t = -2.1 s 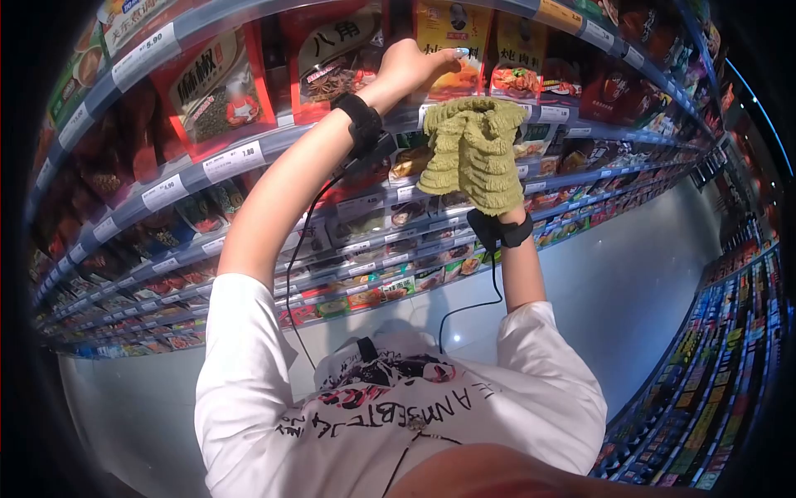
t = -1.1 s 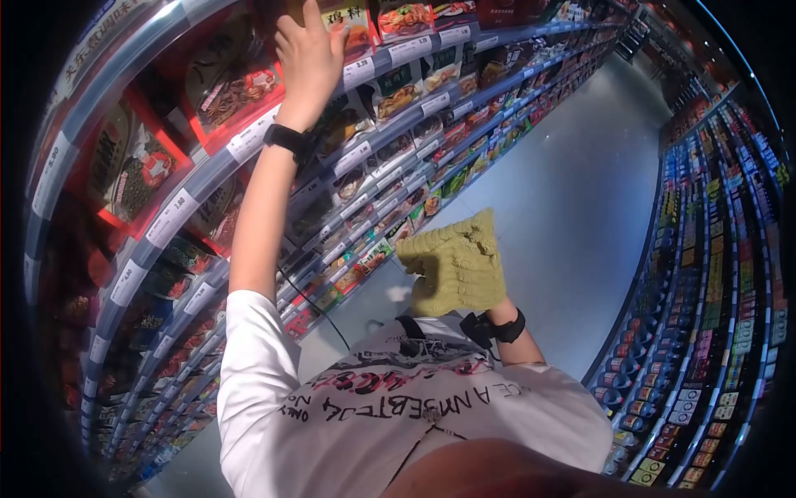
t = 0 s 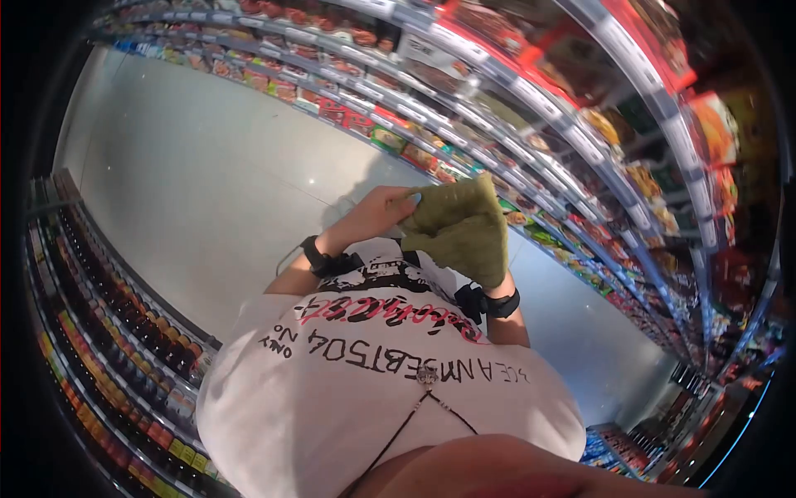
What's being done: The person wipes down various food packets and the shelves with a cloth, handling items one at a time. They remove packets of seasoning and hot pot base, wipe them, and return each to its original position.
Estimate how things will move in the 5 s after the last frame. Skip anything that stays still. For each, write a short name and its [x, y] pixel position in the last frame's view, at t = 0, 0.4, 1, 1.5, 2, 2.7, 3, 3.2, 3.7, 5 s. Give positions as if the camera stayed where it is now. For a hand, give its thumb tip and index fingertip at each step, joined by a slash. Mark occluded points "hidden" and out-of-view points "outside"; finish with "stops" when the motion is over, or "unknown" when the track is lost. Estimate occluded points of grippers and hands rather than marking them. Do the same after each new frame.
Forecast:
green cleaning cloth: [460, 228] [268, 116] [199, 31] [139, 55] [148, 32] [148, 20] [147, 16] [148, 24] [142, 17] [137, 44]
left hand: [418, 198]/[425, 201] [224, 102]/[234, 105] [172, 33]/[177, 36] [128, 53]/[130, 54] [131, 38]/[135, 36] [121, 36]/[125, 34] [118, 39]/[123, 37] [118, 39]/[123, 36] [115, 41]/[120, 39] [125, 42]/[131, 37]
right hand: [450, 227]/[453, 191] [284, 134]/[285, 99] [216, 39]/[218, 14] [145, 55]/[149, 43] [149, 27]/[160, 17] [144, 21]/[148, 16] [143, 20]/[146, 14] [145, 23]/[150, 17] [137, 20]/[143, 12] [139, 37]/[146, 31]

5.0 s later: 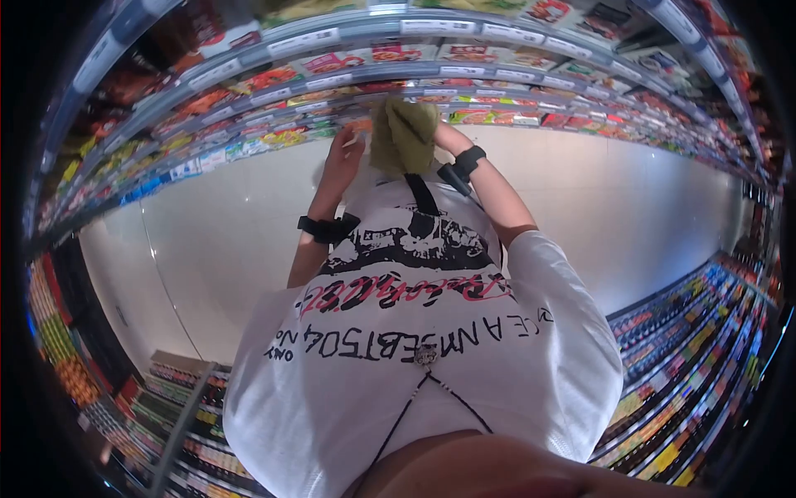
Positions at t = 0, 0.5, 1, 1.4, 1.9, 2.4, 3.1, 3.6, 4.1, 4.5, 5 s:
green cleaning cloth: [403, 134] [530, 164] hidden hidden hidden hidden hidden hidden hidden hidden [707, 184]
left hand: [360, 142]/[357, 129] [495, 142]/[492, 140] unknown
right hand: [402, 121]/[394, 105] [537, 171]/[534, 143] unknown

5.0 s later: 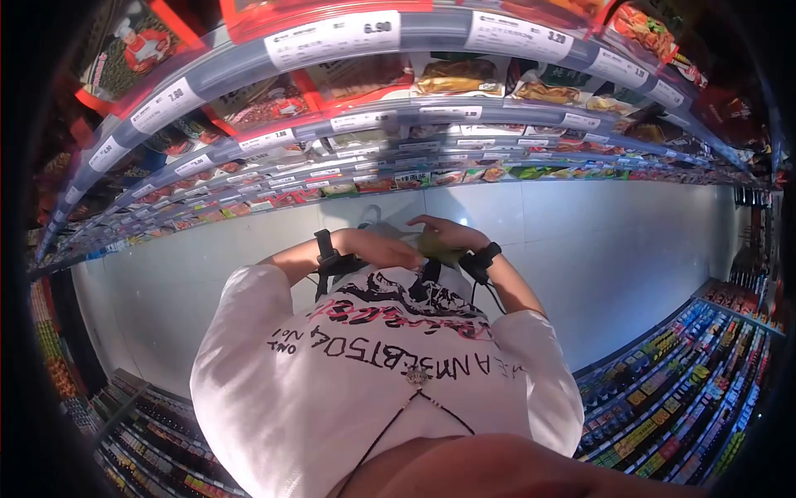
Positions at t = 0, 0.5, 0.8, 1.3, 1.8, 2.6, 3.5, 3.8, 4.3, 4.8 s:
green cleaning cloth: [438, 245] [529, 287] [535, 268] [526, 272] [532, 300] [528, 305] [533, 294] [532, 290] [543, 281] [549, 273]
left hand: [420, 261]/[415, 272] [501, 258]/[486, 271] [512, 265]/[500, 287] [470, 263]/[454, 265] [489, 334]/[481, 332] [478, 283]/[459, 284] [486, 283]/[474, 289] [500, 276]/[491, 283] [500, 275]/[488, 282] [498, 276]/[485, 279]
right hand: [427, 245]/[418, 234] [520, 270]/[511, 272] [500, 278]/[507, 274] [490, 263]/[493, 264] [487, 288]/[494, 299] [494, 276]/[497, 288] [501, 291]/[503, 289] [492, 287]/[498, 289] [515, 296]/[501, 286] [516, 294]/[505, 282]

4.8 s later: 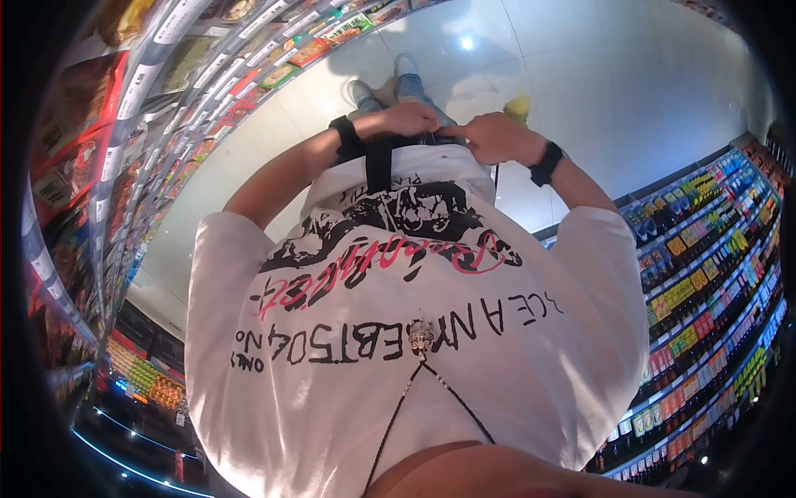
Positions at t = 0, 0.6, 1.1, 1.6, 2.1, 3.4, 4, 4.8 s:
green cleaning cloth: [516, 110] [479, 94] [345, 97] [405, 183] [467, 348] [440, 396] [471, 405] [473, 406]
left hand: [441, 123]/[426, 131] [388, 138]/[383, 132] [294, 81]/[352, 45] [350, 104]/[380, 89] [474, 321]/[479, 316] [478, 396]/[481, 401] stops
right hand: [467, 148]/[450, 133] [479, 71]/[471, 43] [387, 84]/[353, 70] [504, 216]/[497, 203] [476, 378]/[474, 361] [438, 400]/[439, 393] [476, 406]/[480, 404] [479, 405]/[481, 406]

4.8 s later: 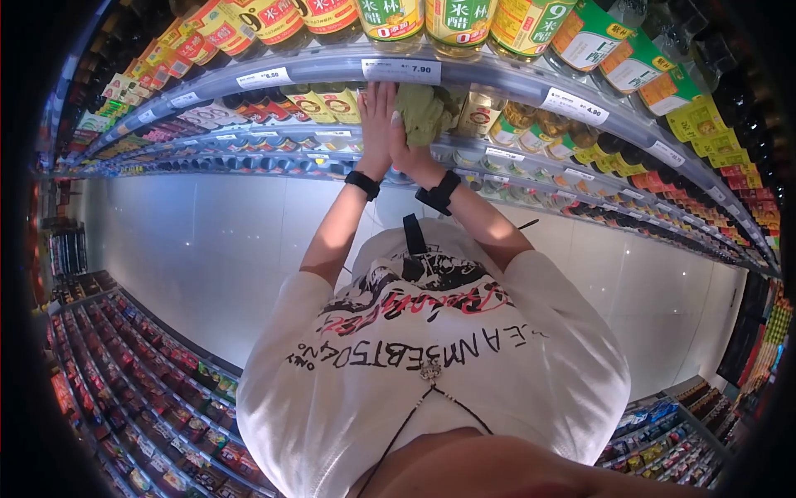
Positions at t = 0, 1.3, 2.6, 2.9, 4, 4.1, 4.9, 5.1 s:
green cleaning cloth: [423, 113] [488, 163] [235, 405] [203, 415] [134, 432] [152, 431] [152, 457] [147, 459]
left hand: [406, 115]/[391, 82] [418, 89]/[397, 73] [233, 446]/[225, 447] outside [189, 411]/[187, 405] [187, 407]/[186, 400] [189, 397]/[189, 392] [190, 395]/[188, 390]
right hand: [392, 121]/[397, 88] [499, 175]/[500, 156] [212, 391]/[220, 395] [118, 443]/[113, 446] [139, 433]/[140, 433] [145, 429]/[147, 429] [161, 459]/[162, 461] [159, 464]/[159, 466]

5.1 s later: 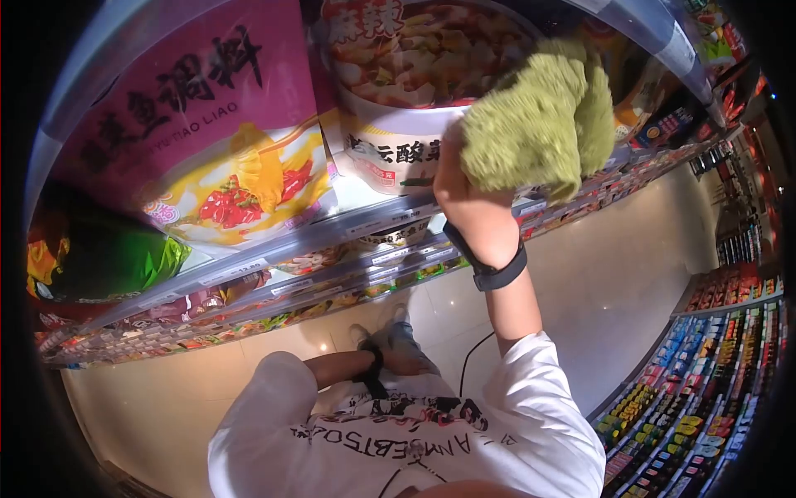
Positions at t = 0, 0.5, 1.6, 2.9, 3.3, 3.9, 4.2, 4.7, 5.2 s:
green cleaning cloth: [541, 121] [548, 219] [582, 158] [634, 296] [677, 311] [644, 211] [635, 278] [662, 217] [660, 163]
orange chicken sauce pouch: [647, 93] [647, 93] [647, 93] [655, 120] [639, 247] [612, 220] [607, 219] [607, 238] [635, 112]
left hand: [415, 370]/[427, 365] [427, 334]/[434, 318] [575, 229]/[562, 190] [671, 134]/[648, 134] [612, 279]/[607, 278] [613, 283]/[588, 255] [601, 256]/[586, 238] [594, 256]/[590, 249] [639, 85]/[618, 87]
right hand: [438, 145]/[431, 124] [585, 282]/[578, 230] [572, 201]/[568, 176] [660, 296]/[652, 278] [631, 317]/[636, 296] [624, 231]/[622, 216] [629, 251]/[619, 236] [672, 211]/[658, 204] [675, 140]/[669, 128]

